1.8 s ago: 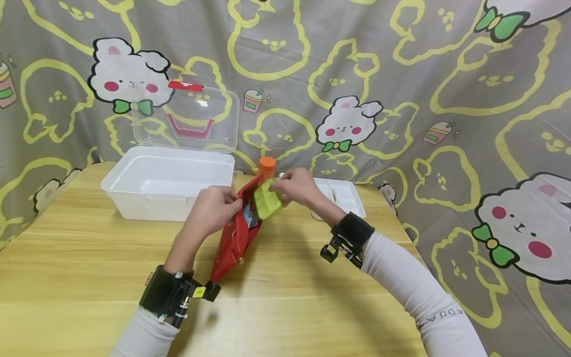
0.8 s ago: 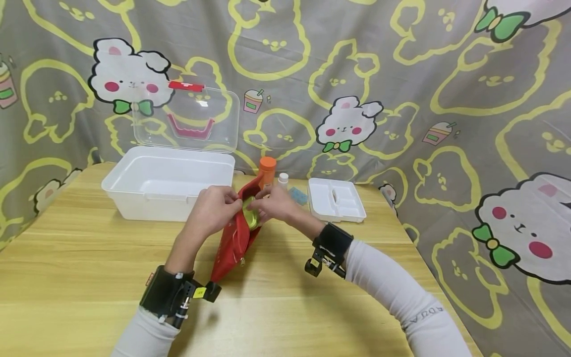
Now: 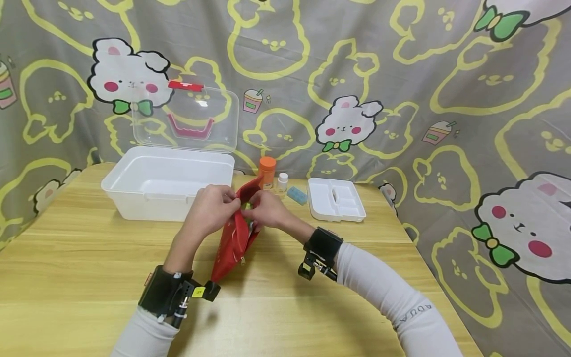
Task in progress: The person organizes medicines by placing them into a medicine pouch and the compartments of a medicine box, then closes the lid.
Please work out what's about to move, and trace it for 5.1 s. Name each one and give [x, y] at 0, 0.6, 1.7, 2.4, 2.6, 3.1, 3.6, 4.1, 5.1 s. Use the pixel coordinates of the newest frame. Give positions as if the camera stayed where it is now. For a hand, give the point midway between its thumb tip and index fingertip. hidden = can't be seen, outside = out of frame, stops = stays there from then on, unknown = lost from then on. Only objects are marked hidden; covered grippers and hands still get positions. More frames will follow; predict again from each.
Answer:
red zippered pouch: [236, 233] [235, 233] [238, 231] [237, 231] [237, 230] [244, 222] [252, 216] [258, 213] [264, 209]
yellow-green pill case: [247, 207] [246, 209] [247, 215] [247, 217] [249, 218] [251, 217] [257, 214] [263, 212] [267, 210]
left hand: [237, 204] [235, 203] [236, 204] [237, 204] [240, 205] [241, 205] [237, 209] [233, 217] [222, 200]
right hand: [244, 212] [243, 212] [260, 187] [262, 188] [264, 188] [275, 187] [288, 185] [295, 187] [312, 199]

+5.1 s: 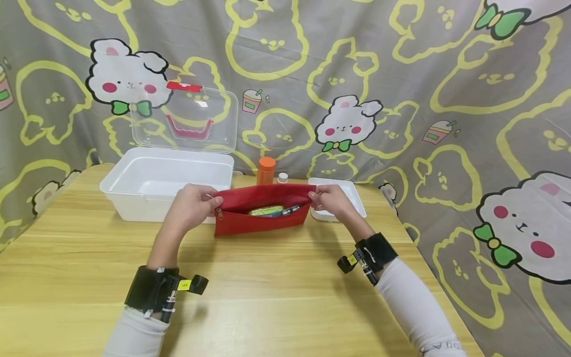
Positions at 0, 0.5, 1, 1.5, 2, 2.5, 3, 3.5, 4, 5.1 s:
red zippered pouch: [263, 209] [267, 211] [271, 212] [272, 211] [269, 211] [274, 207] [276, 208] [275, 207] [275, 207] [257, 214]
yellow-green pill case: [266, 210] [269, 213] [273, 213] [274, 215] [274, 217] [287, 218] [282, 217] [281, 216] [283, 217] hidden
left hand: [220, 201] [222, 199] [225, 199] [230, 200] [233, 200] [233, 200] [234, 201] [235, 203] [232, 204] [219, 199]
right hand: [312, 199] [317, 206] [323, 206] [322, 200] [299, 191] [242, 219] [231, 218] [234, 213] [236, 211] [274, 202]

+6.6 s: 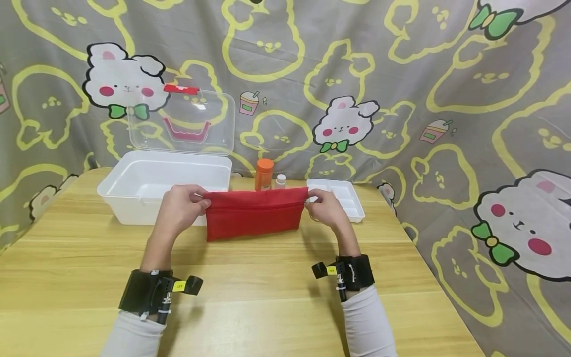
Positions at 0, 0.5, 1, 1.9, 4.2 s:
red zippered pouch: [256, 213] [256, 213] [254, 213] [255, 204] [165, 169]
left hand: [206, 202] [209, 207] [209, 208] [209, 194] [105, 141]
right hand: [305, 203] [301, 208] [301, 209] [303, 198] [219, 168]

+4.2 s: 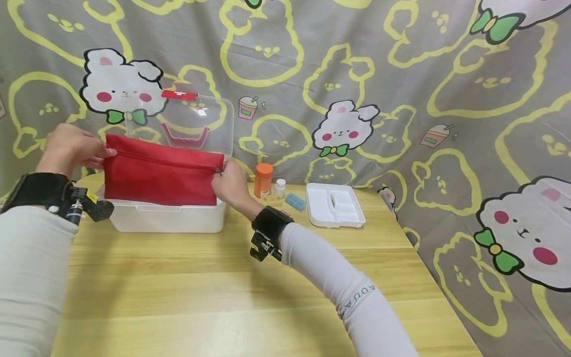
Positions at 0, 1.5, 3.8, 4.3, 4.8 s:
red zippered pouch: [162, 175] [161, 187] [173, 192] stops
left hand: [102, 147] [112, 176] unknown
right hand: [217, 173] [203, 188] [210, 177] [252, 164] [314, 164]

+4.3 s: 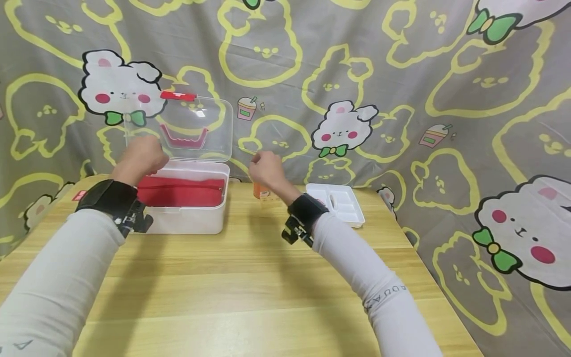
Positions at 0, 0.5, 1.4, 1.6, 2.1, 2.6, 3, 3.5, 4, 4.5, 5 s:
white compartment tray: [337, 205] [337, 205] [333, 204] [334, 205] [335, 209] [336, 223] [333, 234] [315, 238] [297, 239] [277, 238] [271, 239]
left hand: [158, 162] [201, 151] [240, 177] [242, 180] [241, 182] [242, 185] [243, 190] [250, 201] [253, 218] [243, 226] [235, 230]
right hand: [252, 165] [313, 165] [337, 197] [338, 200] [341, 206] [341, 219] [334, 227] [314, 229] [295, 230] [276, 229] [269, 229]

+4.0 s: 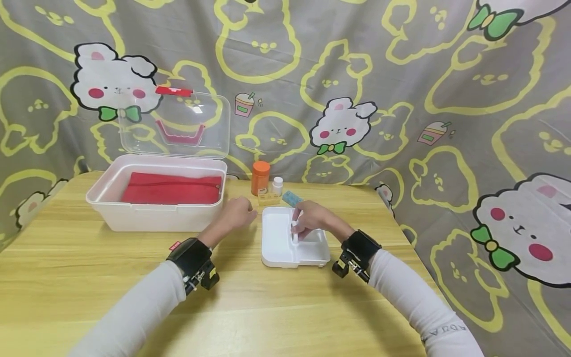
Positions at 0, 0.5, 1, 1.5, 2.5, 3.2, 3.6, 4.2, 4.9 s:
white compartment tray: [295, 237] [275, 237] [269, 237] stops
small blue pill case: [292, 198] [292, 198] [292, 198] [292, 198] [292, 198] [291, 198] [290, 199] [294, 199] [286, 223]
left hand: [250, 216] [241, 224] [233, 228] stops
right hand: [293, 228] [273, 228] [267, 227] [266, 227] [296, 189] [298, 204] [298, 206] [303, 203] [296, 226]

